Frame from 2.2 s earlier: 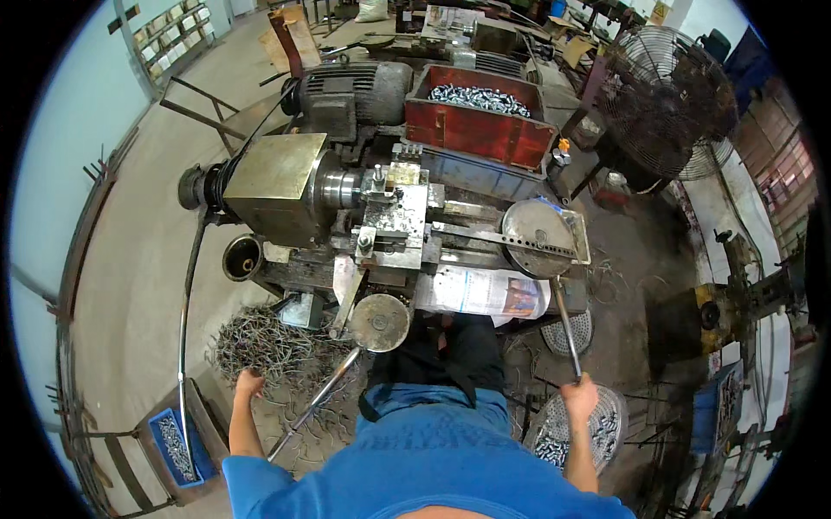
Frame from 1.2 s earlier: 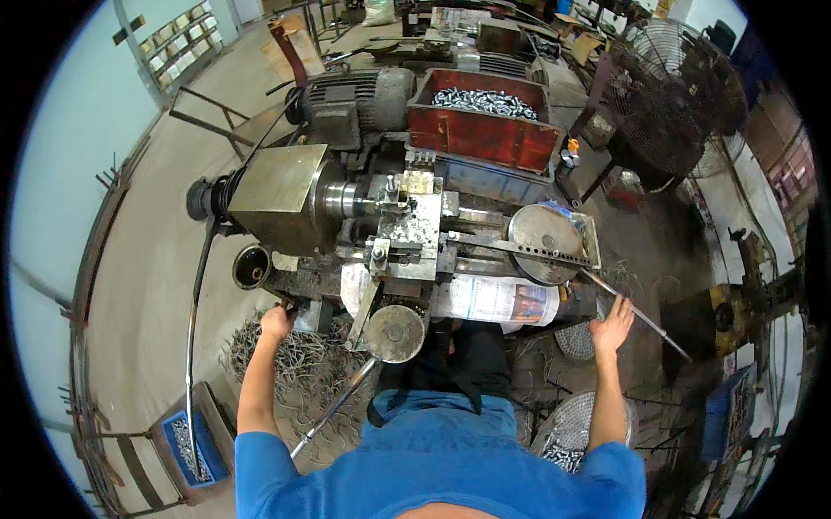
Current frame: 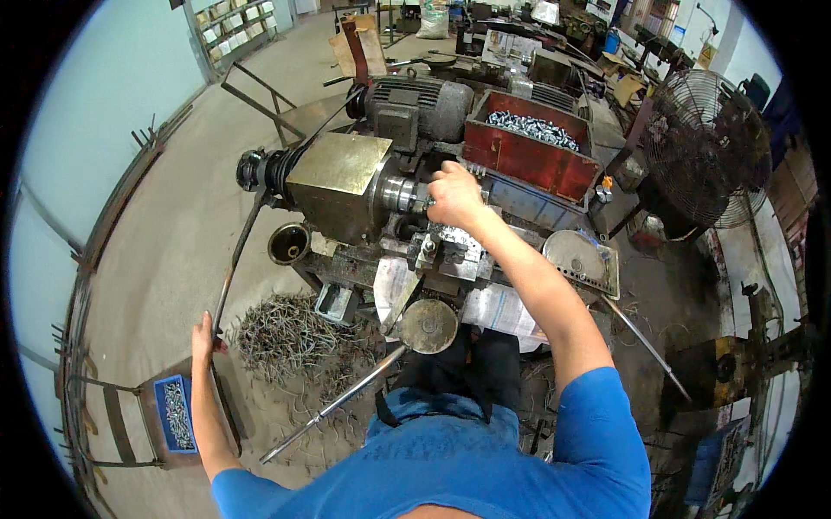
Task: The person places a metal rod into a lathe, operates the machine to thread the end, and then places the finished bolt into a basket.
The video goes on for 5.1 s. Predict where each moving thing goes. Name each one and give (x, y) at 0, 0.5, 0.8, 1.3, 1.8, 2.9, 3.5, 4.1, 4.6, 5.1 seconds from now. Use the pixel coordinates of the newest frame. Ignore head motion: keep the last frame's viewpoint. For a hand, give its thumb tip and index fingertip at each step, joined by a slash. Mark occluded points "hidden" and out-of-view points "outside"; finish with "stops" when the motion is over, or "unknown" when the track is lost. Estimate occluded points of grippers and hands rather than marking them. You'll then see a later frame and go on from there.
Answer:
long bent steel clamp lever: (221, 305) (226, 304) (249, 309) (241, 286) (251, 235) (233, 261) (235, 266) stops
pile of short metal bolts: (558, 483) (558, 483) (558, 483) (558, 483) (558, 483) (540, 489) (544, 488) (555, 484) (569, 472) (584, 464)
short metal bolt: (427, 199) (400, 197) (407, 196) hidden hidden hidden hidden hidden hidden hidden
left hand: (208, 312)/(215, 333) (219, 317)/(221, 336) (257, 332)/(245, 339) (241, 308)/(235, 316) (237, 307)/(228, 304) (232, 287)/(232, 298) stops
right hand: (437, 208)/(437, 197) (412, 218)/(412, 209) (417, 217)/(421, 209) (488, 191)/(489, 154) (628, 319)/(633, 313) (568, 514)/(574, 516) (566, 501)/(578, 510) (571, 471)/(586, 479) (545, 509)/(555, 513) (561, 457)/(563, 464)

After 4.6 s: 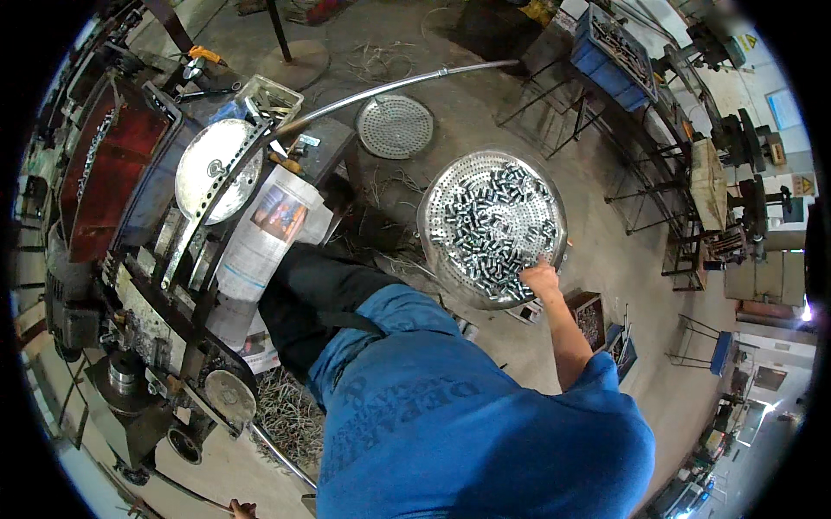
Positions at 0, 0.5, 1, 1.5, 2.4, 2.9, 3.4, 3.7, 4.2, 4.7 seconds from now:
long bent steel clamp lever: (210, 501) (211, 501) (206, 496) (215, 500) outside outside (246, 512) (244, 509) outside outside
pile of short metal bolts: (496, 231) (490, 225) (446, 276) stops
short metal bolt: hidden hidden (477, 186) (411, 224) (197, 367) (134, 333) (137, 311) (136, 310) (131, 323) (134, 334)
left hand: (229, 495)/(237, 497) (228, 496)/(234, 498) (224, 493)/(229, 495) (239, 498)/(225, 501) (191, 418)/(204, 409) (186, 488)/(176, 476) (263, 497)/(260, 504) (269, 501)/(262, 506) outside (240, 422)/(235, 422)
right hand: (527, 272)/(539, 258) (472, 231)/(484, 229) (488, 205)/(480, 193) (484, 189)/(474, 177) (221, 406)/(196, 422) (150, 363)/(139, 364) (141, 333)/(136, 333) (142, 341)/(137, 335) (135, 353)/(128, 353) (293, 134)/(278, 125)

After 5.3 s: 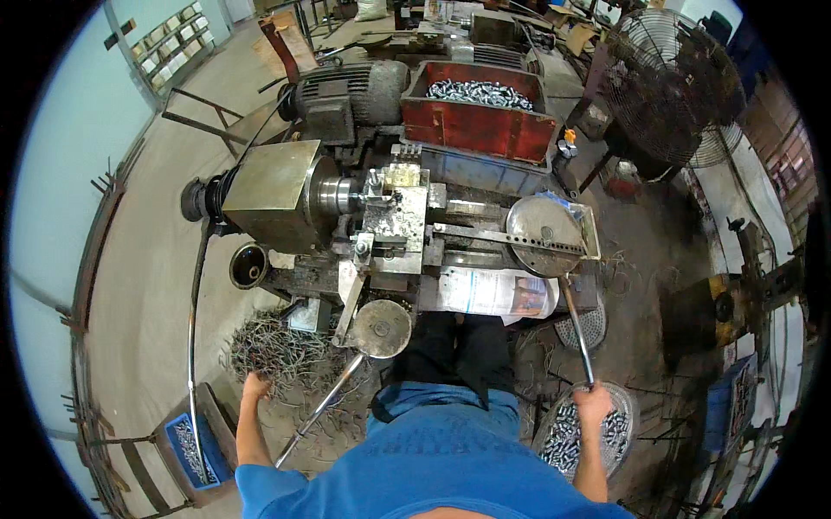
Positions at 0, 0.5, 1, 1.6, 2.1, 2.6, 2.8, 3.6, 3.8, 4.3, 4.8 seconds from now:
long bent steel clamp lever: (192, 324) (192, 324) (192, 324) (192, 324) (215, 328) (210, 326) (205, 311) (202, 303) (198, 326) (210, 366) (210, 366)
steel carriage feed lever with disc: (578, 331) (568, 337) (632, 307) stops
short metal bolt: hidden hidden hidden hidden hidden hidden hidden (571, 394) (574, 383) (436, 284) (413, 254)
left hand: (271, 381)/(267, 378) (277, 353)/(275, 353) (301, 310)/(289, 316) (250, 302)/(242, 295) (231, 348)/(217, 353) (222, 342)/(222, 344) (214, 336)/(216, 341) (216, 327)/(217, 329) (207, 348)/(198, 335) (414, 306)/(401, 310) (345, 285)/(352, 284)
right hand: (582, 393)/(592, 390) (567, 398)/(578, 395) (625, 315)/(638, 291) (384, 221)/(380, 206) (360, 215)/(361, 208) (492, 148)/(481, 106) (607, 251)/(608, 223) (570, 411)/(573, 406) (576, 399)/(578, 385) (437, 339)/(412, 314) (407, 295)/(381, 275)

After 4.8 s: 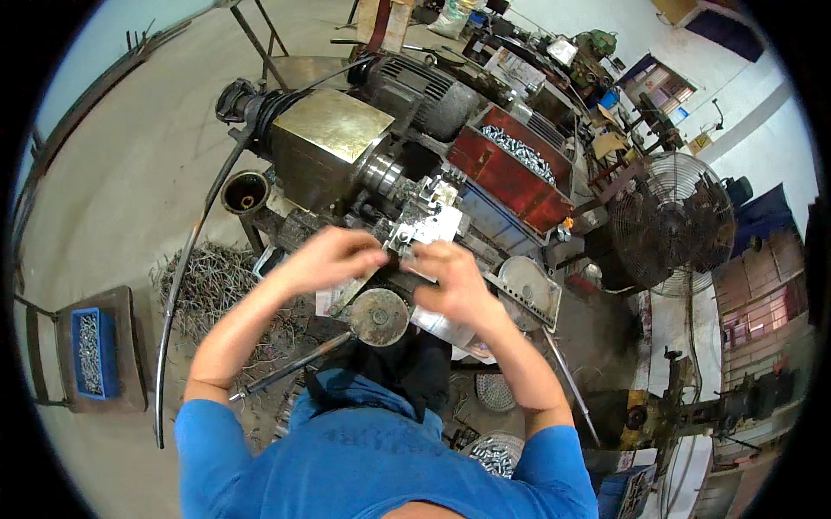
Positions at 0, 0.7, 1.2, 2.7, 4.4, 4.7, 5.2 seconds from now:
long bent steel clamp lever: (177, 275) (188, 262) (138, 224) (153, 219) (186, 230) (188, 241) (174, 218)
steel carriage feed lever with disc: (571, 383) (571, 383) (571, 383) (505, 383) (580, 384) stops
lathe carriage with tool posts: (428, 231) (428, 231) (428, 231) (396, 222) (426, 231) stops
short metal bolt: (401, 259) (409, 191) (405, 190) (372, 184) (374, 182) (439, 166) hidden
left hand: (382, 258)/(379, 260) (189, 287)/(178, 284) (137, 229)/(134, 218) (214, 297)/(211, 294) (195, 254)/(175, 249) (197, 256)/(187, 257) (184, 241)/(181, 245)
right hand: (424, 292)/(410, 265) (401, 204)/(401, 196) (409, 207)/(404, 192) (476, 437)/(483, 433) (393, 204)/(394, 199) (455, 185)/(462, 171) (550, 336)/(556, 319)

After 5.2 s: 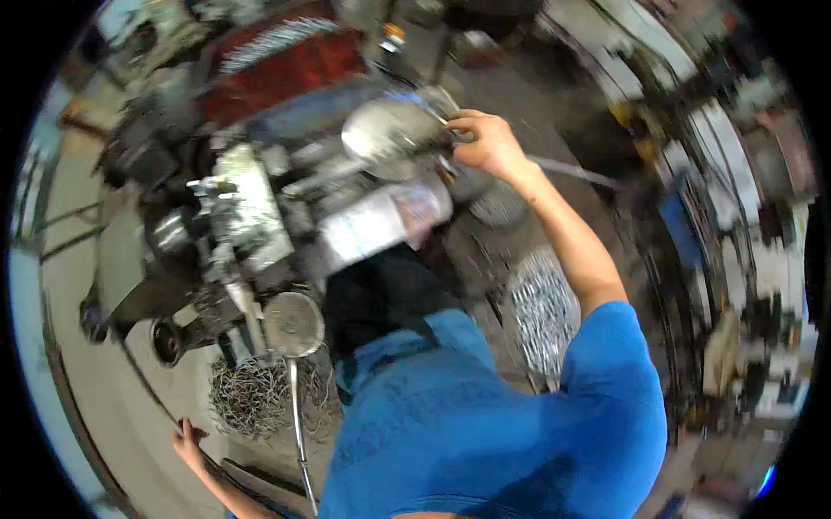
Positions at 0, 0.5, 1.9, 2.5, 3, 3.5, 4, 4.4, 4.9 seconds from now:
long bent steel clamp lever: (166, 413) (156, 404) (183, 467) (192, 449) (164, 449) (160, 430) stops
steel carriage feed lever with disc: (539, 163) (539, 163) (539, 163) (539, 163) (539, 163) (539, 163) (544, 167) (487, 221) (498, 210)
lathe carriage with tool posts: (247, 214) (247, 214) (247, 214) (247, 214) (247, 214) (247, 214) (270, 200) (249, 212) (245, 217)
short metal bolt: hidden (518, 283) (233, 299) (206, 207) stops
left hand: (183, 418)/(186, 420) (176, 411)/(181, 416) (223, 304)/(233, 311) (201, 444)/(201, 447) (179, 464)/(177, 463) (232, 356)/(219, 356) (227, 375)/(217, 373) (253, 422)/(251, 423) (229, 382)/(224, 383)
right hand: (464, 154)/(454, 131) (520, 290)/(520, 282) (274, 307)/(240, 306) (224, 214)/(215, 210) (225, 217)/(215, 213) (376, 177)/(353, 155) (557, 185)/(560, 170) (515, 282)/(523, 274) (534, 253)/(543, 244)

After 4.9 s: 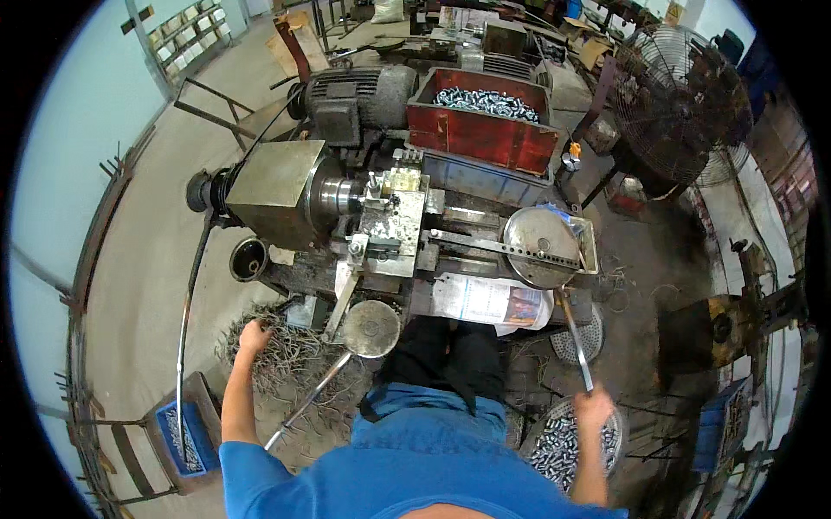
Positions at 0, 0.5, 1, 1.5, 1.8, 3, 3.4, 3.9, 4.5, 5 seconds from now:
long bent steel clamp lever: (184, 314) (184, 314) (184, 314) (213, 318) (215, 327) (200, 288) (219, 278) (204, 352) (204, 352) (210, 343)
steel carriage feed lever with disc: (576, 344) (633, 325) (633, 325) (633, 325) (633, 325) (633, 325) (633, 325) (633, 325) (633, 325) hidden
short metal bolt: (362, 197) (362, 197) (362, 197) (351, 196) (380, 166) hidden hidden hidden hidden hidden
short metal bolt: hidden hidden hidden hidden hidden (562, 409) (563, 371) (398, 291) (362, 207) (365, 194)
left hand: (270, 330)/(264, 327) (303, 305)/(293, 312) (268, 299)/(260, 296) (230, 338)/(216, 344) (227, 342)/(220, 342) (211, 313)/(209, 319) (241, 286)/(236, 271) (403, 293)/(396, 301) (270, 265)/(273, 260) (227, 355)/(218, 357)
right hand: (584, 393)/(595, 389) (592, 343)/(601, 323) (425, 230)/(417, 207) (363, 216)/(365, 210) (389, 202)/(392, 190) (558, 420)/(561, 419) (552, 393)/(558, 373) (429, 333)/(403, 305) (384, 235)/(375, 220) (376, 212)/(371, 203)

